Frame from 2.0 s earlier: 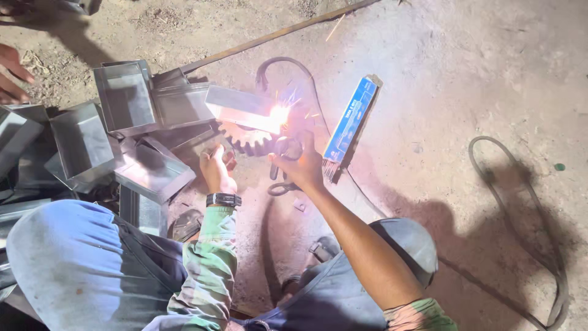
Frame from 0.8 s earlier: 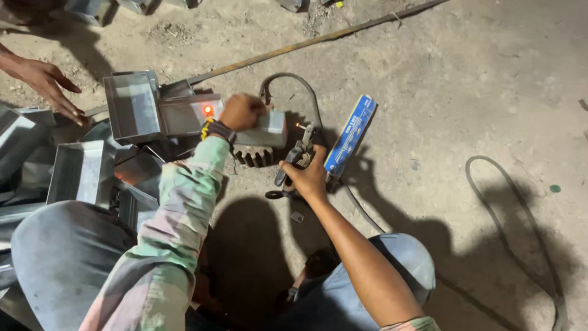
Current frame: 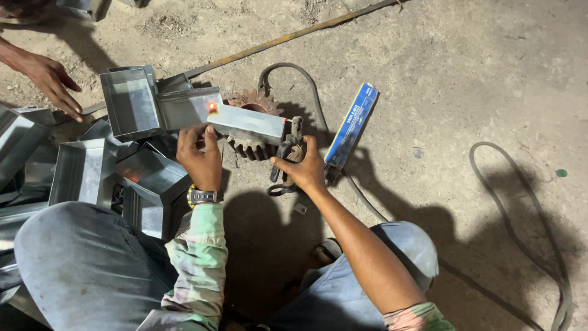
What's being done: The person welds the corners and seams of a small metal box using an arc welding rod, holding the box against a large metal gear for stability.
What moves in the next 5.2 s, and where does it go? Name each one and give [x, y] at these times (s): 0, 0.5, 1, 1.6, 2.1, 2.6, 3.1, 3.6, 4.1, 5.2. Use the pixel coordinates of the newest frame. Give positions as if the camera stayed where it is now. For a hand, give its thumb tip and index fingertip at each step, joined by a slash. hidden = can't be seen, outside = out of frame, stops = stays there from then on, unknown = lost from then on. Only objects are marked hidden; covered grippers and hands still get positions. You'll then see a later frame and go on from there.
left hand: [209, 127]/[208, 125] [215, 126]/[212, 124] [220, 136]/[219, 128] [250, 143]/[253, 103] [238, 125]/[251, 102] [243, 124]/[252, 108] [238, 122]/[253, 110] [246, 128]/[253, 107] [243, 127]/[253, 107] [247, 126]/[249, 120]
right hand: [273, 160]/[302, 140] [275, 161]/[296, 143] [277, 164]/[301, 136] [283, 152]/[307, 137] [277, 158]/[303, 139] stops

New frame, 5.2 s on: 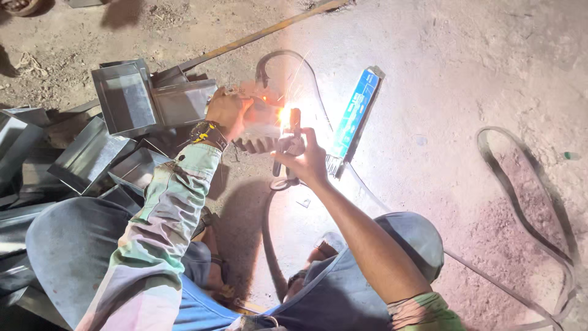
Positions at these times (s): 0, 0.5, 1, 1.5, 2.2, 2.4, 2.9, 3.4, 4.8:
electrode holder with cable: [289, 142] [302, 130] [310, 128] [305, 129] [298, 131] [290, 133] [289, 136] [286, 139] [291, 134]
small sheet metal box: [248, 112] [247, 114] [253, 113] [245, 122] [242, 104] stops
left hand: [246, 119]/[248, 113] [244, 120]/[255, 105] [244, 128]/[244, 117] [231, 109]/[233, 113] [228, 99]/[226, 99] [223, 98]/[223, 103] [193, 123]/[187, 122] [188, 122]/[182, 120] [203, 125]/[196, 124]
right hand: [274, 154]/[296, 132] [282, 139]/[309, 117] [290, 134]/[314, 119] [287, 134]/[316, 124] [280, 141]/[314, 122] [273, 146]/[306, 120] [273, 149]/[301, 123] [272, 154]/[298, 126] [275, 148]/[299, 126]

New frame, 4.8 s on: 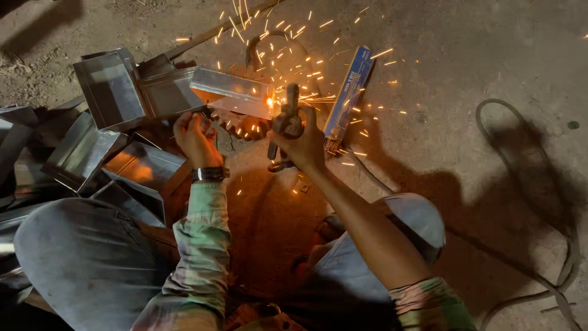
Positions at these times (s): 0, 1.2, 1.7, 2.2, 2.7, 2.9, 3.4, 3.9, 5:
electrode holder with cable: [287, 120] [290, 126] [287, 129] [288, 131] [290, 133] [307, 107] [345, 97] [351, 87] [346, 95]
small sheet metal box: [232, 93] [244, 103] [239, 103] [242, 102] [241, 101] [240, 100] [243, 96] [250, 109] hidden
small sheet metal box: [110, 90] [110, 90] [110, 90] [110, 90] [110, 90] [110, 90] [110, 90] [110, 90] [129, 75]
left hand: [197, 115]/[190, 114] [246, 95]/[245, 87] [201, 88]/[198, 85] [204, 90]/[201, 89] [209, 91]/[206, 89] [217, 84]/[214, 81] [242, 103]/[249, 87] [243, 117]/[246, 110] [159, 91]/[121, 73]
right hand: [271, 136]/[295, 112] [274, 139]/[303, 114] [273, 141]/[299, 112] [277, 144]/[299, 121] [276, 140]/[302, 117] [292, 116]/[319, 98] [338, 88]/[366, 87] [341, 80]/[367, 83] [337, 85]/[364, 87]

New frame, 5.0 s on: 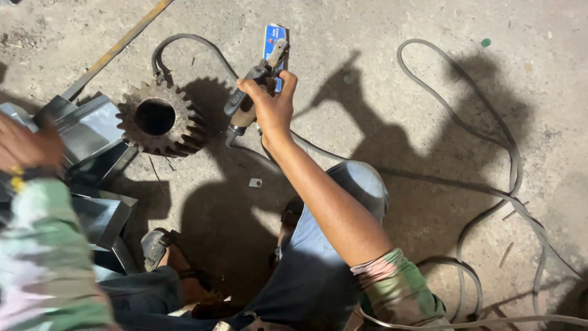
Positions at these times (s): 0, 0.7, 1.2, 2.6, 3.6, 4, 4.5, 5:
electrode holder with cable: [257, 87] [243, 101] [239, 107] [210, 135] [212, 137] [212, 141] [211, 125] [207, 134]
small sheet metal box: [23, 138] [42, 148] [110, 120] [132, 110] stops
left hand: [68, 143]/[13, 139] [67, 150]/[68, 159] [154, 115]/[146, 113] [98, 158]/[84, 157] [93, 161]/[79, 161] [96, 162]/[81, 160] [91, 162]/[77, 162] [93, 161]/[82, 161]
right hand: [242, 82]/[274, 73] [227, 97]/[259, 82] [223, 104]/[251, 85] [200, 150]/[214, 117] [201, 150]/[212, 119] [199, 150]/[209, 117] [200, 138]/[222, 110] [199, 148]/[214, 118]

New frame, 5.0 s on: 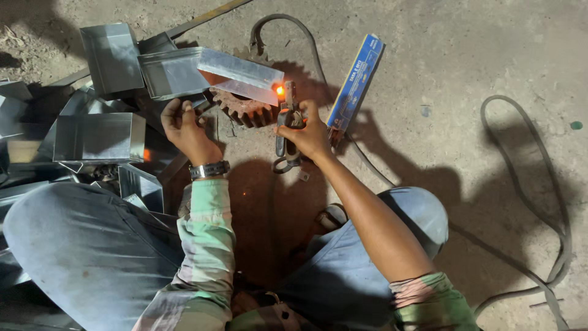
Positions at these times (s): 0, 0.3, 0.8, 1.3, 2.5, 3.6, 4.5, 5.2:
electrode holder with cable: [288, 121] [287, 122] [287, 122] [287, 122] [307, 110] [294, 119] [294, 120] [304, 108]
small sheet metal box: [241, 76] [241, 76] [241, 76] [241, 76] [254, 66] [243, 89] [238, 88] [238, 91]
left hand: [187, 105]/[178, 102] [188, 105]/[178, 101] [188, 104]/[179, 102] [190, 107]/[179, 102] [243, 56]/[243, 51] [201, 76]/[197, 74] [198, 82]/[191, 81] [200, 81]/[196, 81]
right hand: [277, 131]/[300, 110] [276, 131]/[299, 110] [276, 133]/[299, 109] [275, 132]/[298, 103] [298, 114]/[312, 99] [282, 131]/[300, 108] [286, 132]/[299, 112] [297, 115]/[309, 99]

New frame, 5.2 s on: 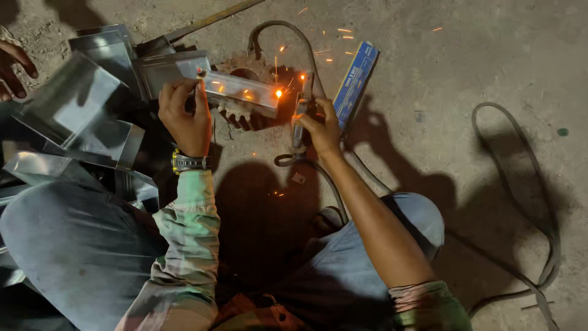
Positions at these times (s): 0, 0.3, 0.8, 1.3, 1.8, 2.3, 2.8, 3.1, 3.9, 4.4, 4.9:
electrode holder with cable: [302, 112] [295, 120] [320, 120] [383, 123] [399, 120] [423, 122] [428, 130] [430, 126] [416, 121] [418, 121] [433, 121]
small sheet metal box: [238, 94] [238, 93] [241, 91] [228, 107] [232, 72] [224, 71] [234, 79] stops
thin welding rod: hidden hidden hidden hidden hidden hidden hidden hidden hidden [305, 183] [273, 187]
left hand: [201, 84]/[197, 84] [207, 86]/[202, 87] [242, 103]/[240, 87] [230, 83]/[227, 95] [230, 70]/[228, 72] [222, 69]/[213, 73] [265, 122]/[259, 122] [321, 160]/[308, 146] [324, 159]/[320, 155] [300, 186]/[291, 182] [259, 175]/[251, 172]
right hand: [296, 119]/[307, 104] [288, 127]/[299, 112] [326, 106]/[322, 100] [406, 102]/[382, 105] [425, 103]/[400, 104] [451, 108]/[425, 107] [451, 117]/[432, 116] [450, 115]/[437, 114] [434, 104]/[427, 108] [446, 103]/[434, 103] [460, 110]/[441, 106]

